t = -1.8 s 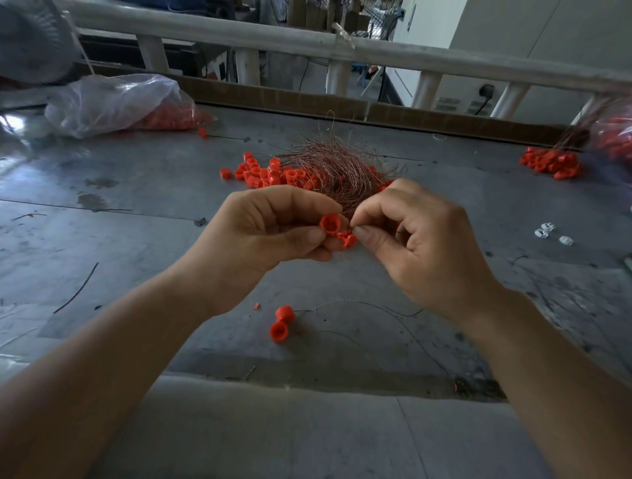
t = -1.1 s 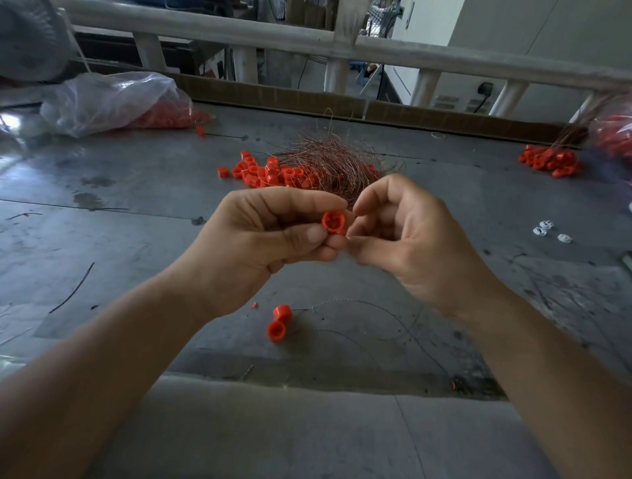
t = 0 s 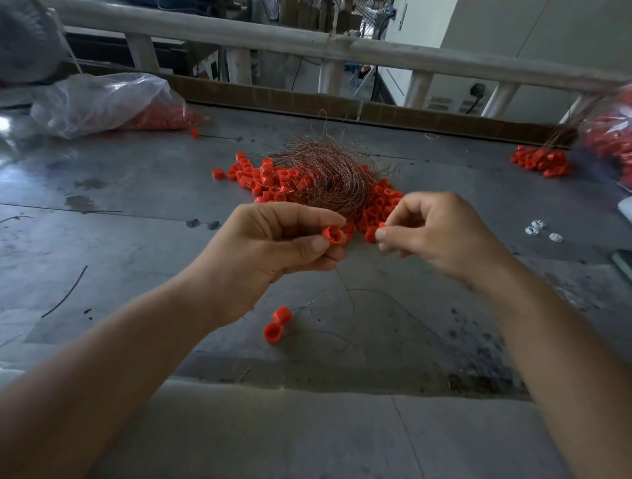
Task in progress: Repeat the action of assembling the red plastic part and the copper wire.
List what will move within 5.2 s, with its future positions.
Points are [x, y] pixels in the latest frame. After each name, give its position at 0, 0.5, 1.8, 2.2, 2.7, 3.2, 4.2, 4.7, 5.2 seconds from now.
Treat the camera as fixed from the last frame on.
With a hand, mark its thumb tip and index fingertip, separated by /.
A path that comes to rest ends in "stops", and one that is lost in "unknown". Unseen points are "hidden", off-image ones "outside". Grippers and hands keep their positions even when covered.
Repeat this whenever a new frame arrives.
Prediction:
red plastic cap: [333, 235] [327, 234] [331, 243] [334, 247] [335, 252] hidden hidden [281, 317] [274, 313]
red plastic insert: [380, 230] [336, 226] [336, 242] hidden hidden hidden hidden hidden hidden
thin copper wire: [346, 286] [339, 284] [318, 296] [322, 304] [322, 313] [310, 308] [341, 268] [343, 310] hidden
left hand: [323, 252]/[351, 225] [326, 249]/[339, 232] [328, 251]/[348, 240] [328, 260]/[340, 240] [353, 264]/[349, 198] [339, 245]/[351, 209] [295, 286]/[299, 264] [308, 319]/[307, 310] [256, 219]/[268, 199]
right hand: [368, 233]/[381, 233] [337, 245]/[335, 219] [325, 250]/[324, 212] [328, 260]/[315, 223] [319, 256]/[320, 259] [307, 265]/[311, 249] [373, 263]/[380, 271] [367, 310]/[383, 303] [355, 260]/[370, 261]

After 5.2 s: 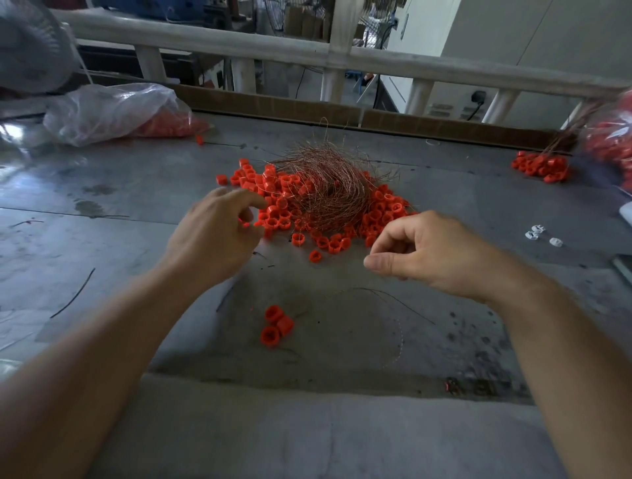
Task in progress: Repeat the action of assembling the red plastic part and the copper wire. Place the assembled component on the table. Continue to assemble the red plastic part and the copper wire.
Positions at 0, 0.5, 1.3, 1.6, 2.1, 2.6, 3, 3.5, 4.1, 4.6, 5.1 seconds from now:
red plastic cap: hidden [254, 231] hidden hidden hidden hidden hidden hidden [315, 231] stops
thin copper wire: hidden hidden [356, 222] [351, 214] [330, 225] [327, 271] [324, 242] [322, 244] [335, 221] stops
left hand: [258, 222]/[269, 203] [269, 233]/[267, 231] [309, 247]/[295, 229] [329, 258]/[328, 239] [320, 237]/[319, 244] [337, 258]/[327, 263] [307, 249]/[311, 256] [316, 259]/[319, 265] [315, 260]/[337, 226] [321, 262]/[340, 220] [320, 256]/[327, 224]
right hand: [353, 262]/[368, 263] [352, 255]/[365, 260] [358, 223]/[359, 214] [359, 210]/[354, 202] [341, 221]/[337, 215] [322, 234]/[317, 229] [345, 236]/[338, 237] [327, 243]/[318, 232] [347, 213]/[351, 218] [344, 214]/[343, 214] [347, 213]/[345, 222]

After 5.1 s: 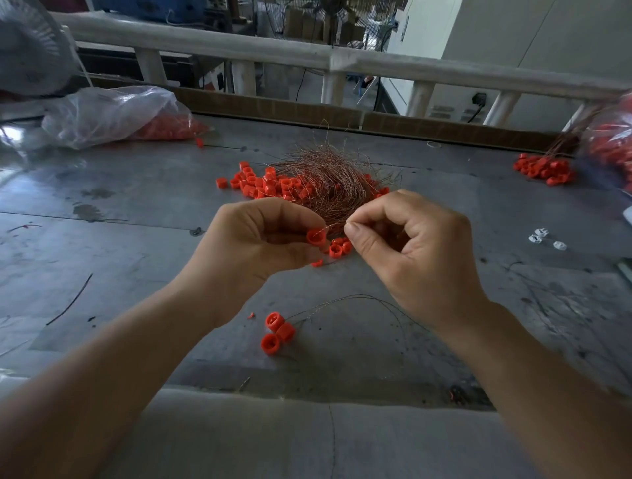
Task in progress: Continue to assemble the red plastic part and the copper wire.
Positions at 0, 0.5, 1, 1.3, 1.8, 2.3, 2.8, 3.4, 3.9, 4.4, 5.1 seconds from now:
red plastic cap: [316, 236] [313, 228] [317, 225] [318, 219] [324, 217] [325, 221] [328, 230] [339, 244] [337, 245] [334, 244] [325, 240]
thin copper wire: [335, 225] [330, 235] [335, 231] [335, 229] [343, 222] [341, 230] [348, 255] [357, 287] [354, 294] [352, 298] [327, 296]
red plastic insert: hidden hidden hidden hidden hidden hidden hidden [374, 247] [381, 217] [366, 223] [333, 239]
left hand: [321, 263]/[328, 231] [326, 252]/[326, 218] [323, 248]/[330, 214] [328, 249]/[337, 210] [307, 239]/[334, 199] [316, 244]/[341, 215] [321, 251]/[341, 228] [332, 261]/[352, 238] [333, 262]/[351, 244] [326, 263]/[352, 242] [323, 259]/[334, 237]
right hand: [349, 220]/[347, 229] [338, 230]/[337, 237] [342, 225]/[342, 232] [342, 225]/[343, 231] [353, 219]/[352, 228] [350, 230]/[340, 231] [368, 255]/[369, 238] [372, 242]/[365, 235] [381, 211]/[371, 211] [367, 227]/[353, 217] [324, 251]/[323, 220]

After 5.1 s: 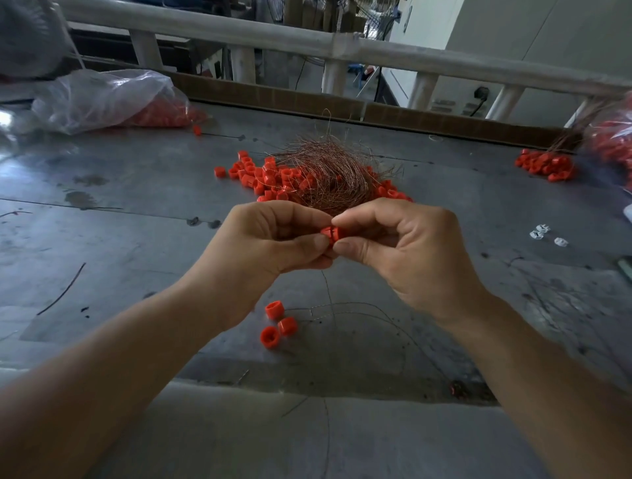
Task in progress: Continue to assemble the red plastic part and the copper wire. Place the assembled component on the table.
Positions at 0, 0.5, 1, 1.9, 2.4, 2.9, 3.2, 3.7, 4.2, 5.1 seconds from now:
red plastic cap: [328, 234] [331, 244] [340, 264] [336, 254] hidden hidden hidden [303, 310] [296, 309] [280, 308]
thin copper wire: [329, 291] [322, 300] [320, 311] [316, 314] [309, 220] [337, 209] [337, 221] [339, 302] hidden hidden
left hand: [325, 254]/[336, 231] [328, 259]/[348, 241] [338, 284]/[347, 251] [358, 269]/[354, 202] unknown
right hand: [326, 246]/[326, 213] [325, 251]/[327, 225] [327, 276]/[312, 232] [317, 266]/[321, 259] [325, 243]/[320, 238] [356, 209]/[341, 209] [369, 220]/[359, 208] [382, 281]/[356, 300] [343, 339]/[323, 287] [320, 301]/[316, 285]

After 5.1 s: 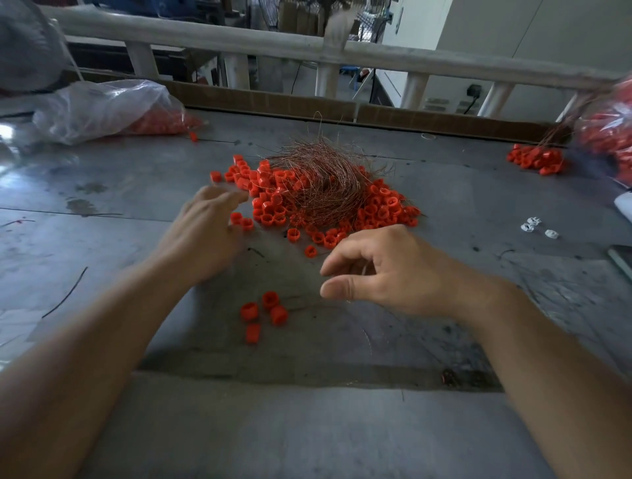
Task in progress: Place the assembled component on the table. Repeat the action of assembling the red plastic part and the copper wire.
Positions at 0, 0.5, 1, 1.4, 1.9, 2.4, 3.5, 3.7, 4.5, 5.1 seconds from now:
red plastic cap: [247, 224] [265, 217] [318, 258] [317, 260] [319, 256] [337, 264] [313, 220] [313, 220] [319, 217] [322, 218]
thin copper wire: hidden hidden hidden [354, 215] [352, 212] [324, 221] [343, 212] [334, 211] [334, 216] [336, 220]
left hand: [233, 220]/[245, 187] [277, 226]/[280, 218] [325, 272]/[335, 260] [324, 274]/[335, 259] [328, 268]/[341, 251] [344, 290]/[361, 244] [322, 249]/[328, 212] [323, 247]/[331, 210] [321, 238]/[331, 209] [311, 234]/[335, 210]
right hand: [313, 293]/[310, 280] [342, 242]/[344, 236] [339, 234]/[339, 202] [358, 217]/[361, 209] [358, 204]/[357, 179] [328, 213]/[331, 179] [353, 198]/[351, 201] [339, 207]/[334, 209] [336, 216]/[332, 220] [339, 220]/[330, 222]

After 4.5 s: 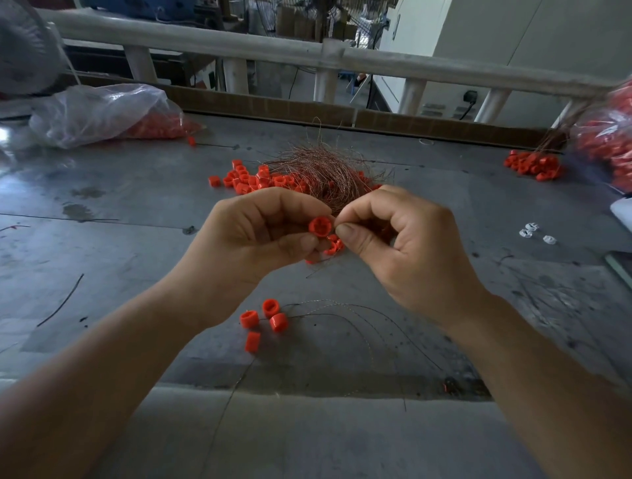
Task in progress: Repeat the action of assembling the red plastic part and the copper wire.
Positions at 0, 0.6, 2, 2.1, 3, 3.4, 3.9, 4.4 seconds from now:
left hand: [321, 246]/[331, 216] [311, 242]/[335, 218] [311, 240]/[340, 217] [308, 239]/[340, 215] [315, 239]/[342, 216] [311, 240]/[336, 213] stops
right hand: [336, 224]/[332, 228] [339, 227]/[330, 229] [338, 232]/[362, 208] [337, 231]/[346, 210] [347, 229]/[335, 231] [341, 231]/[331, 232] [339, 232]/[329, 230] [332, 237]/[349, 221]

